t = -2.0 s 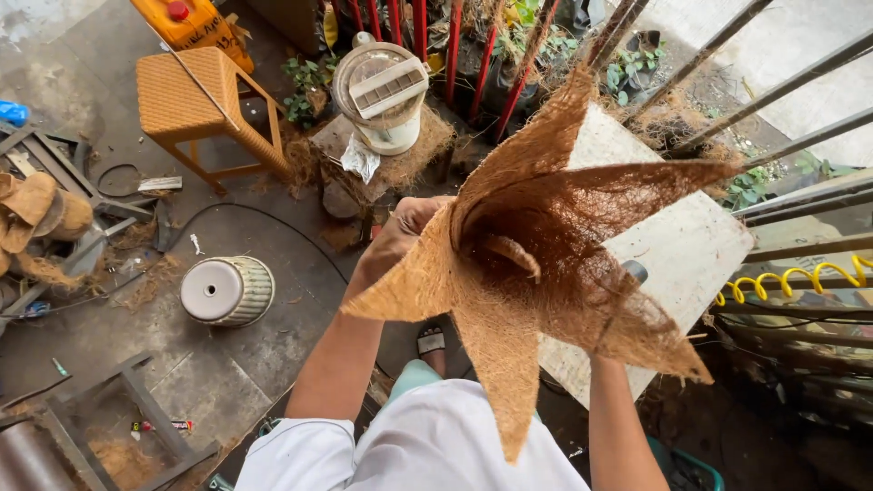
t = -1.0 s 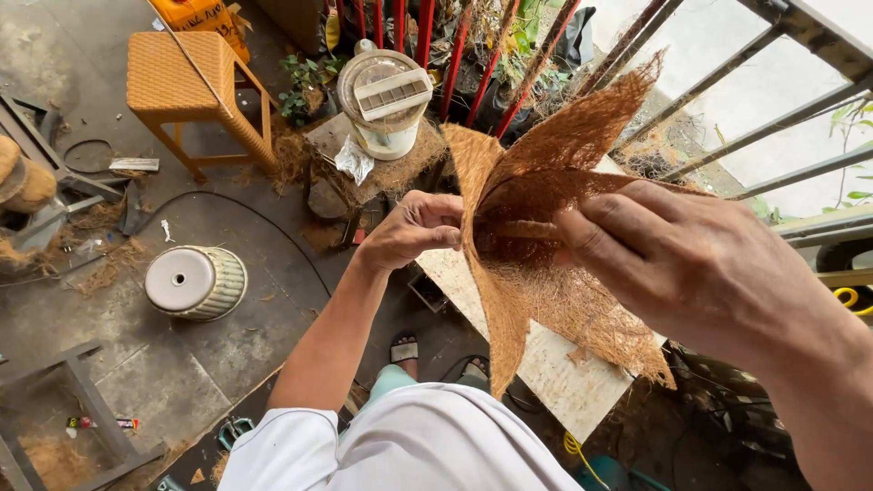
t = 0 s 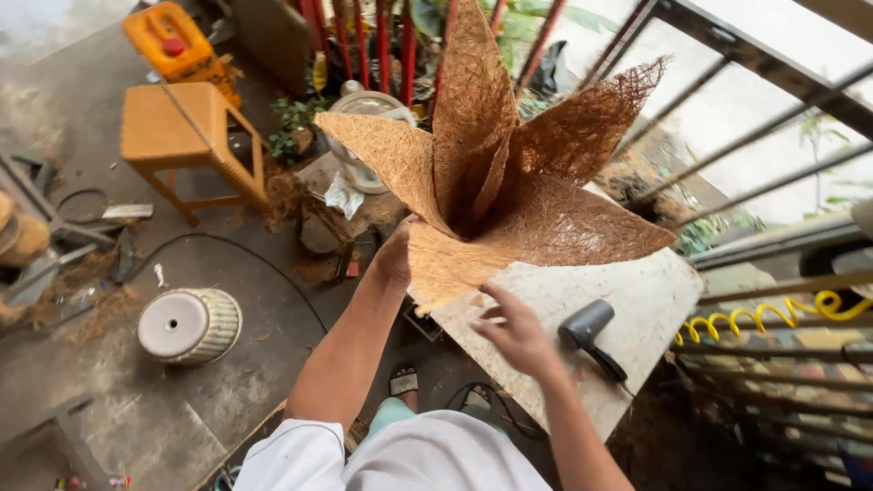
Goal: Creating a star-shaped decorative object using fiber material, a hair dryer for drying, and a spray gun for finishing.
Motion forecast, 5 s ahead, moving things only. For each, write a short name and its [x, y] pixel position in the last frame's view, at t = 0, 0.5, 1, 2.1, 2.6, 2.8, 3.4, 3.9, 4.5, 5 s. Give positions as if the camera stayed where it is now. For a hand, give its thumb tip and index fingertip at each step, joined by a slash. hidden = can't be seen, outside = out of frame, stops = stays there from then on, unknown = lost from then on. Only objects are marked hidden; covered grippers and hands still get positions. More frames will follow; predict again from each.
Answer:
star-shaped brown fiber flower: [484, 198] [644, 183] [719, 218] [797, 247] [808, 216] [817, 204] [806, 223] [810, 239] [787, 254] [772, 266]
metal spray gun with yellow hose: [863, 218] [863, 218] [863, 218] outside outside outside outside outside outside outside
left hand: [444, 229]/[456, 225] [571, 254]/[587, 226] [652, 242]/[660, 242] [757, 278]/[758, 274] [763, 252]/[756, 266] [765, 246]/[756, 258] [749, 238]/[734, 254] [759, 254]/[739, 269] [748, 266]/[734, 278] [745, 275]/[734, 282]
right hand: [474, 323]/[484, 296] [509, 281]/[503, 289] [675, 293]/[699, 271] outside outside outside outside outside outside outside

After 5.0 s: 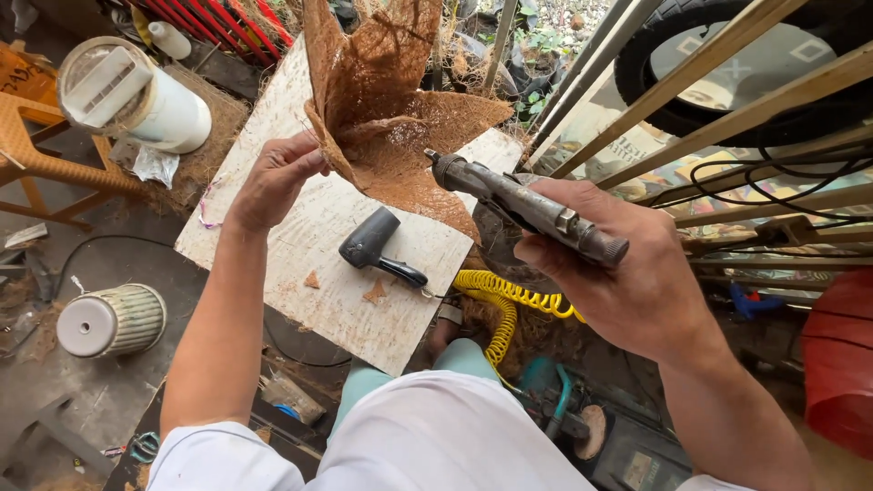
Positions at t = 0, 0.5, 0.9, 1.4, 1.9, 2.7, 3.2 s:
star-shaped brown fiber flower: [382, 130] [357, 145] [329, 174] [346, 146] [355, 148] [391, 98] [368, 83]
metal spray gun with yellow hose: hidden hidden hidden hidden hidden [492, 210] outside
left hand: [325, 155]/[343, 165] [311, 166]/[331, 149] [286, 165]/[305, 152] [285, 139]/[304, 132] [278, 155]/[274, 159] [332, 151]/[330, 134] [325, 167]/[328, 151]
right hand: [524, 250]/[526, 188] [540, 277]/[542, 212] [582, 312]/[574, 246] [540, 303]/[540, 245] [542, 277]/[541, 229] [603, 219]/[621, 181] outside/[826, 4]

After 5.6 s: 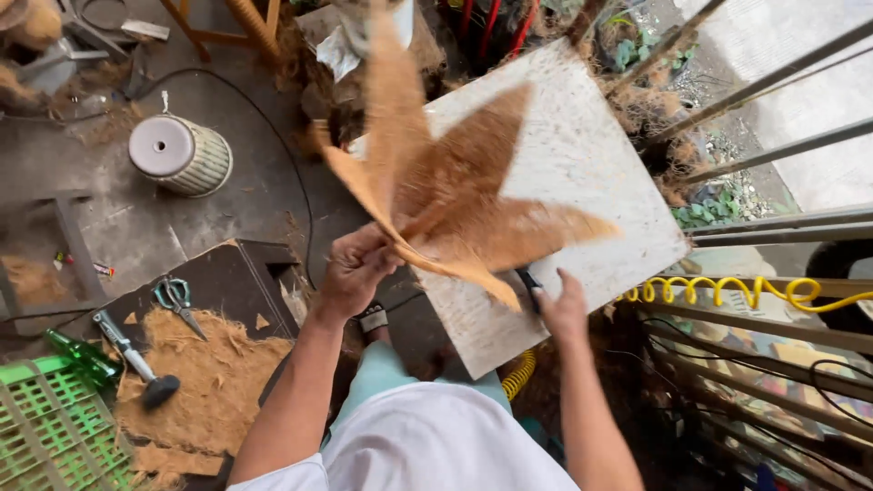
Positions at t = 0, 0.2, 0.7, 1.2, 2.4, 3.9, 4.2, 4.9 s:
star-shaped brown fiber flower: [439, 198] [411, 256] [359, 234] [394, 241] [375, 227] stops
black hair dryer: [528, 280] [533, 255] [495, 299] [520, 429] [532, 373] [521, 337] [529, 330] [533, 332]
left hand: [401, 248]/[403, 261] [346, 273]/[354, 284] [285, 242]/[280, 261] [322, 226]/[326, 241] [307, 196]/[310, 204] [312, 198]/[311, 209] [314, 198]/[315, 207] [313, 198]/[319, 205]
right hand: [543, 288]/[563, 270] [509, 295]/[528, 281] [521, 357]/[516, 344] outside/[551, 407] [543, 430]/[525, 354] [537, 423]/[517, 343] [541, 421]/[520, 343] [547, 425]/[526, 348]

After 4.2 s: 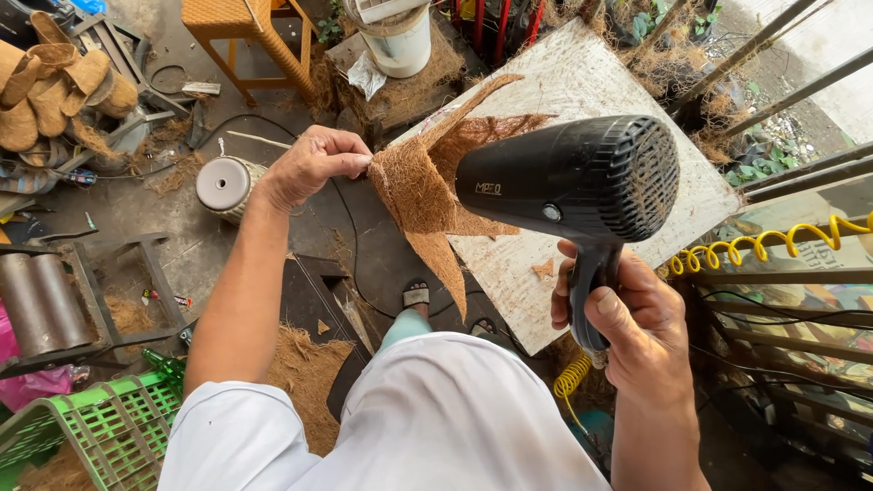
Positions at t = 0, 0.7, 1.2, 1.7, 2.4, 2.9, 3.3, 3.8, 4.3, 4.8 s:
star-shaped brown fiber flower: [426, 184] [425, 183] [429, 182] [424, 170] [428, 176] [399, 152] [421, 214] [431, 206] [473, 202] [464, 206]
black hair dryer: [573, 184] [575, 192] [579, 192] [588, 192] [593, 200] [673, 201] [575, 262] [583, 247] [511, 284] [511, 284]
left hand: [368, 164]/[369, 174] [367, 164]/[371, 173] [368, 166]/[371, 176] [363, 165]/[366, 178] [367, 168]/[371, 182] [362, 187]/[371, 187] [378, 218]/[392, 213] [383, 212]/[404, 201] [404, 200]/[431, 201] [414, 192]/[420, 212]
right hand: [599, 296]/[570, 247] [604, 299]/[576, 251] [609, 304]/[579, 253] [614, 312]/[579, 255] [620, 320]/[586, 265] [621, 262]/[642, 245] [557, 283]/[573, 270] [552, 283]/[569, 283] [549, 239]/[503, 201] [484, 229]/[489, 238]

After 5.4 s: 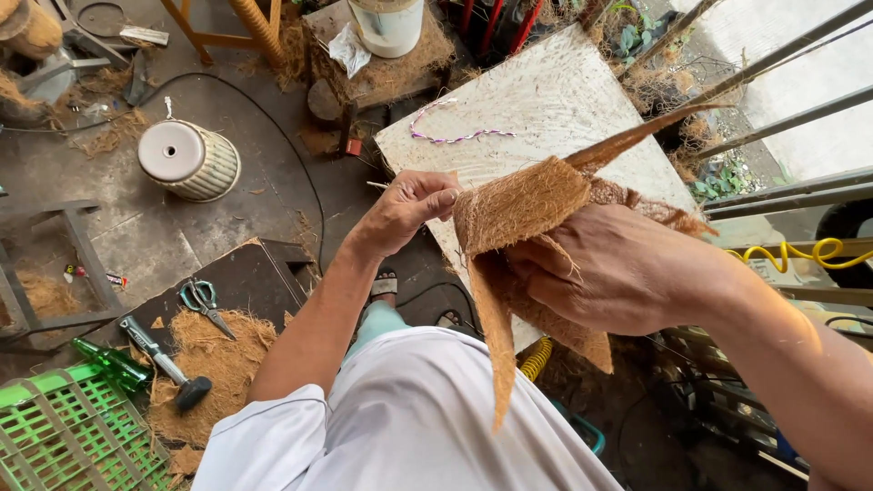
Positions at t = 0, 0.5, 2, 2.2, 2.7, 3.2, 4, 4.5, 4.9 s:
star-shaped brown fiber flower: [518, 218] [518, 228] [509, 233] [511, 220] [506, 220] [503, 219] [491, 202] [448, 192] [473, 198]
left hand: [455, 197]/[446, 219] [446, 192]/[439, 214] [455, 186]/[431, 209] [455, 186]/[438, 213] [454, 181]/[445, 212] [449, 183]/[452, 210] [432, 180]/[460, 185] [403, 200]/[430, 189] [413, 220]/[433, 218]
right hand: [525, 286]/[521, 275] [543, 236]/[513, 198] [524, 227]/[483, 205] [553, 229]/[499, 224] [496, 223]/[482, 203] [512, 230]/[486, 215] [514, 187]/[491, 154] [578, 249]/[576, 198] [503, 205]/[504, 200]

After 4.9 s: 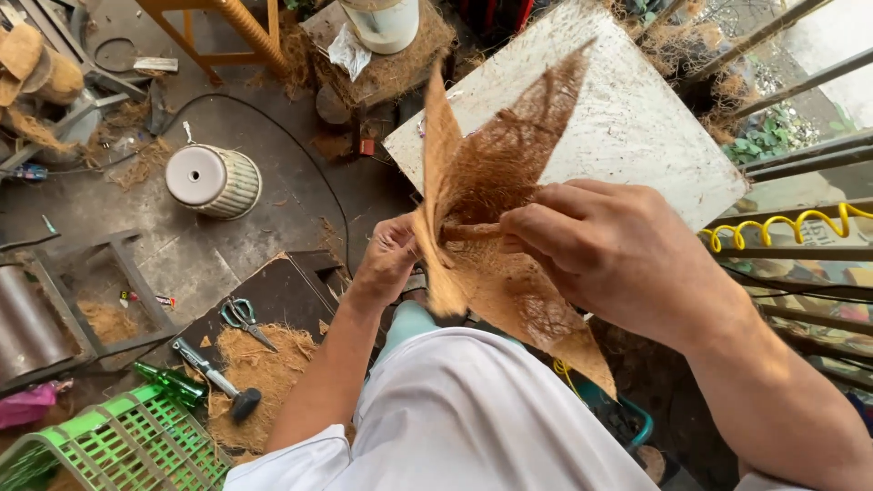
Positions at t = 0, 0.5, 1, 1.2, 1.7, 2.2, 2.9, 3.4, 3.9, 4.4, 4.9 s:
star-shaped brown fiber flower: [484, 218] [459, 225] [446, 212] [471, 203] [477, 154] [474, 120] [422, 107] [455, 96] [496, 122] [488, 110] [499, 79]
left hand: [426, 244]/[446, 235] [412, 249]/[433, 225] [413, 237]/[406, 221] [430, 224]/[414, 210] [443, 195]/[424, 187] [415, 161]/[430, 160] [384, 158]/[408, 154] [382, 134]/[400, 157] [415, 142]/[429, 170] [414, 141]/[423, 166] [431, 140]/[446, 143]
right hand: [514, 232]/[515, 227] [504, 226]/[490, 163] [709, 195]/[707, 175] [551, 154]/[551, 100] [530, 87]/[517, 105] outside [444, 89]/[421, 81] outside outside [596, 170]/[616, 143] [458, 206]/[460, 190]

